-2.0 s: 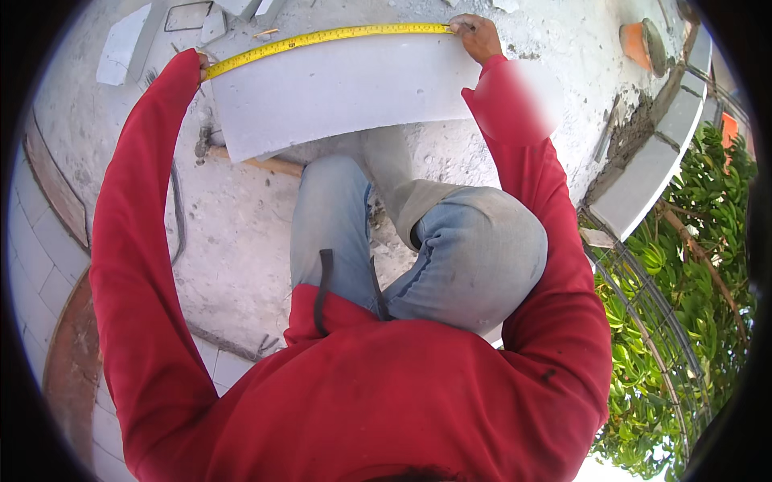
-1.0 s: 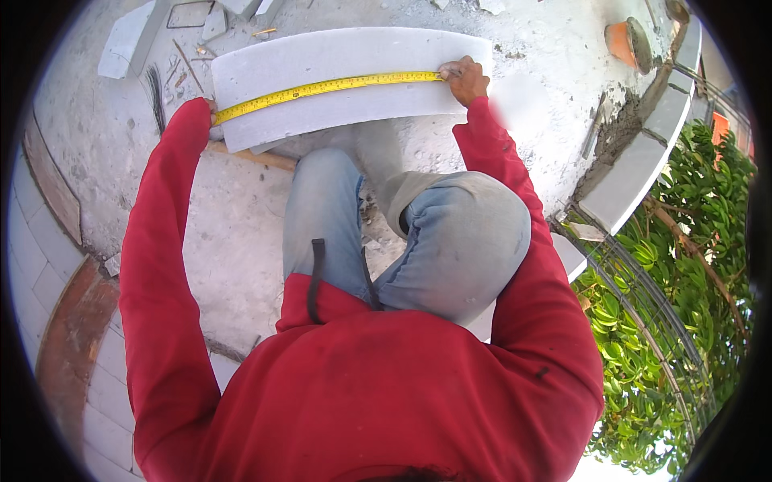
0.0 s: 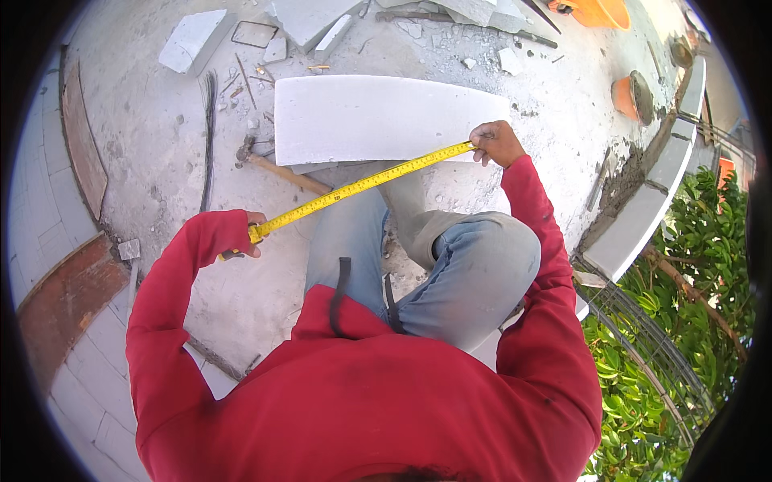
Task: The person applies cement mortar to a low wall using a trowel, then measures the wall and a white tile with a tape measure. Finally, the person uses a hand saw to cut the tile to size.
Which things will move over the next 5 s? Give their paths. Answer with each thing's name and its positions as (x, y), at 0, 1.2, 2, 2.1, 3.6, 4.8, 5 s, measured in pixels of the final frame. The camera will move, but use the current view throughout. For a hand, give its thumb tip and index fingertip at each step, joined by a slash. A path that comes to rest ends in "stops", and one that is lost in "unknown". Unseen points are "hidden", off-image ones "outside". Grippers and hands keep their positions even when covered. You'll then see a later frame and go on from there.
yellow tape measure: (344, 193) (241, 226) (247, 219) stops
long white concrete block: (388, 119) (388, 119) (405, 119) stops
left hand: (257, 253)/(263, 233) (263, 173)/(231, 176) (445, 157)/(437, 89) (445, 159)/(436, 90) (451, 171)/(434, 110) (445, 170)/(427, 104) (447, 164)/(432, 96)
right hand: (476, 140)/(473, 141) (421, 251)/(419, 220) (489, 156)/(494, 142) (493, 134)/(496, 127) outside (652, 15)/(655, 11) (685, 82)/(690, 80)

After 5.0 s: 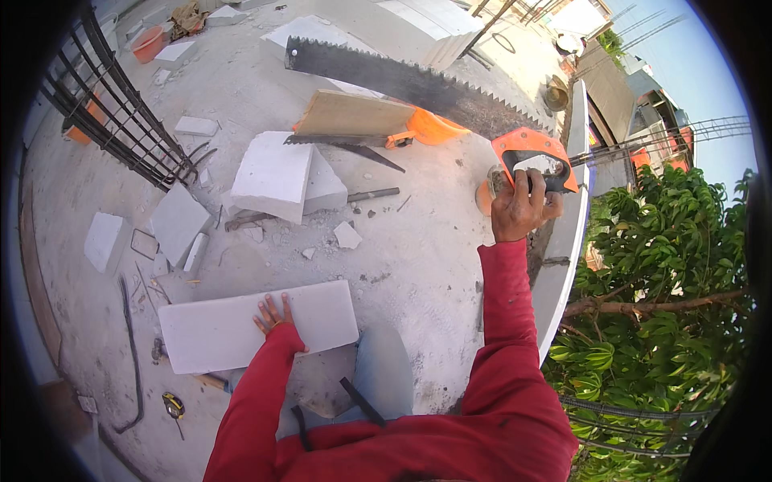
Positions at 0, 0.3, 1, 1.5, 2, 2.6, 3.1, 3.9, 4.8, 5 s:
long white concrete block: (258, 327) (258, 327) (258, 327) (258, 327) (258, 327) (258, 326) (255, 351) (207, 342) (200, 345) (197, 346)
hand saw with orange handle: (440, 96) (439, 171) (357, 325) (330, 396) (339, 393) (365, 352) (350, 342) stops
right hand: (513, 176)/(517, 171) (516, 275)/(525, 277) (403, 374)/(405, 372) (351, 420)/(356, 423) (347, 418)/(352, 423) (339, 394)/(355, 391) (350, 359)/(328, 364) (241, 335)/(248, 341) (267, 309)/(285, 300) (230, 263)/(245, 249)

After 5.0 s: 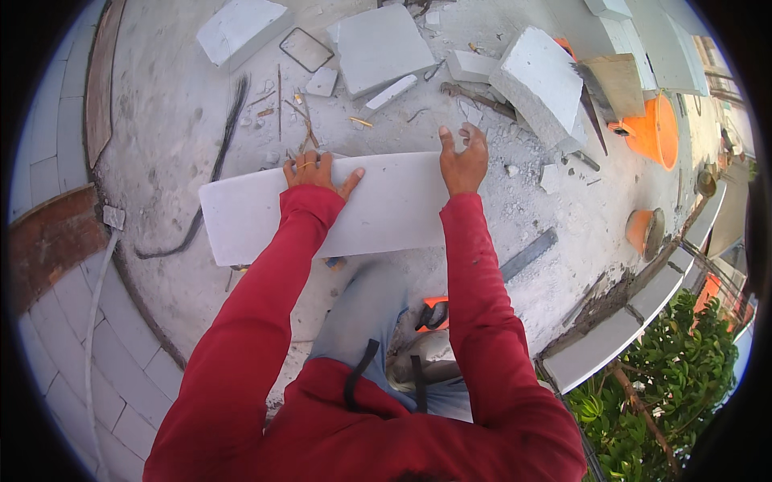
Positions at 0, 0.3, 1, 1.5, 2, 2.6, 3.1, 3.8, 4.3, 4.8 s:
long white concrete block: (338, 205) (326, 214) (350, 198) (348, 172) (349, 181) (339, 193) stops
hand saw with orange handle: (513, 265) (513, 265) (513, 265) (484, 282) (507, 313) (426, 247) (410, 245) stops
squarish white block offcut: (382, 49) (378, 48) (240, 104) stops
left hand: (359, 172)/(326, 156) (363, 183)/(328, 163) (358, 169)/(325, 150) (352, 140)/(325, 120) (393, 150)/(361, 127) (399, 151)/(372, 131) (400, 149)/(371, 129) (397, 148)/(368, 131) stops
right hand: (443, 132)/(466, 128) (388, 59)/(430, 55) (435, 177)/(446, 170) (422, 310)/(434, 309) (465, 345)/(469, 340) (424, 323)/(436, 298) (410, 311)/(422, 289) stops

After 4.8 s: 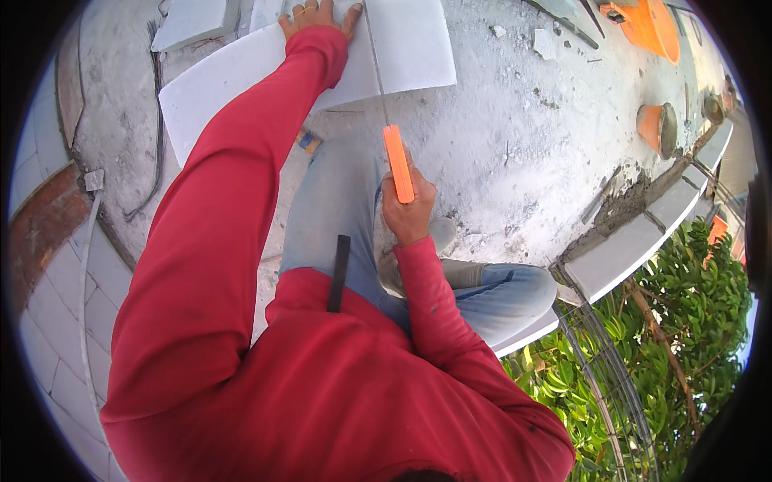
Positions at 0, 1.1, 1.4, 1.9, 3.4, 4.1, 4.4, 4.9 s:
hand saw with orange handle: (382, 96) (383, 101) (384, 94) (387, 95) (387, 64) (399, 113) (376, 64) (399, 109)
left hand: (355, 10)/(325, 4) (355, 10)/(326, 7) (357, 8)/(329, 4) (355, 8)/(328, 5) (351, 4)/(336, 6) (335, 35)/(306, 11) (337, 35)/(307, 11) unknown
right hand: (391, 175)/(400, 143) (397, 185)/(402, 158) (398, 179)/(404, 153) (402, 176)/(401, 162) (408, 155)/(411, 128) (424, 215)/(424, 183) (417, 162)/(413, 135) (422, 199)/(419, 188)

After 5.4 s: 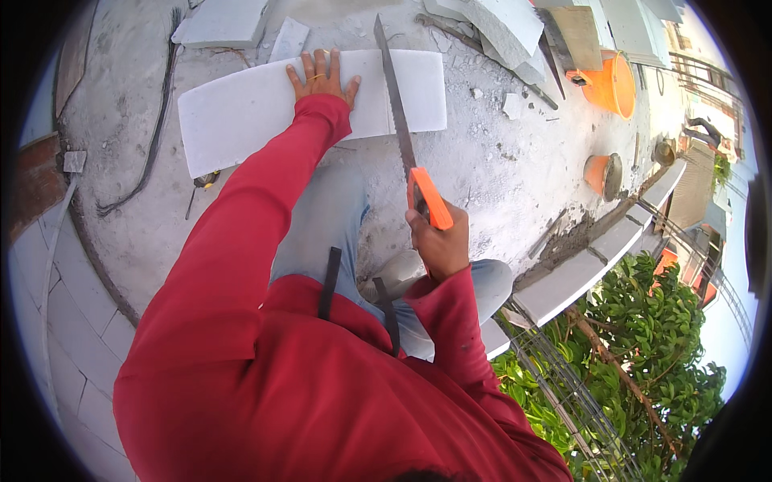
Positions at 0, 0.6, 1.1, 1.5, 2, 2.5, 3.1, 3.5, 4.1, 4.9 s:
hand saw with orange handle: (402, 130) (392, 116) (403, 158) (404, 137) (412, 156) (407, 147) (397, 100) (399, 99) (410, 151) (403, 98)
right hand: (409, 197)/(411, 198) (399, 203)/(407, 174) (411, 232)/(414, 211) (415, 211)/(419, 191) (420, 234)/(424, 217) (415, 217)/(416, 210) (406, 182)/(410, 179) (409, 184)/(411, 175) (424, 230)/(427, 213) (419, 175)/(425, 175)

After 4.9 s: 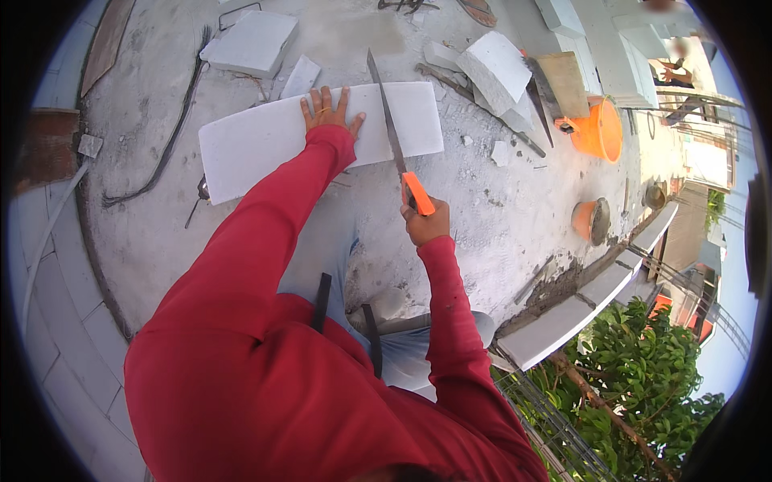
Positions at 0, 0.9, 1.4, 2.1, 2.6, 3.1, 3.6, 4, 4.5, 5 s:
long white concrete block: (322, 135) (331, 138) (339, 156) (335, 108) (334, 119) (337, 114) (342, 116) (342, 113) (338, 117) (341, 105)
hand saw with orange handle: (394, 140) (393, 168) (399, 206) (403, 190) (405, 215) (407, 227) (418, 152) (417, 148) (404, 216) (401, 230)
left hand: (359, 117)/(343, 90) (354, 124)/(340, 100) (357, 161)/(350, 119) (365, 120)/(376, 72) (366, 136)/(379, 94) (402, 99)/(385, 88) (407, 104)/(384, 96) (408, 104)/(385, 93) (371, 133)/(378, 96) (372, 125)/(380, 89)
right hand: (405, 212)/(410, 213) (403, 252)/(407, 238) (399, 302)/(410, 284) (389, 290)/(399, 275) (385, 309)/(392, 299) (381, 306)/(406, 283) (391, 238)/(406, 220) (389, 230)/(401, 214) (379, 293)/(394, 275) (378, 294)/(400, 270)

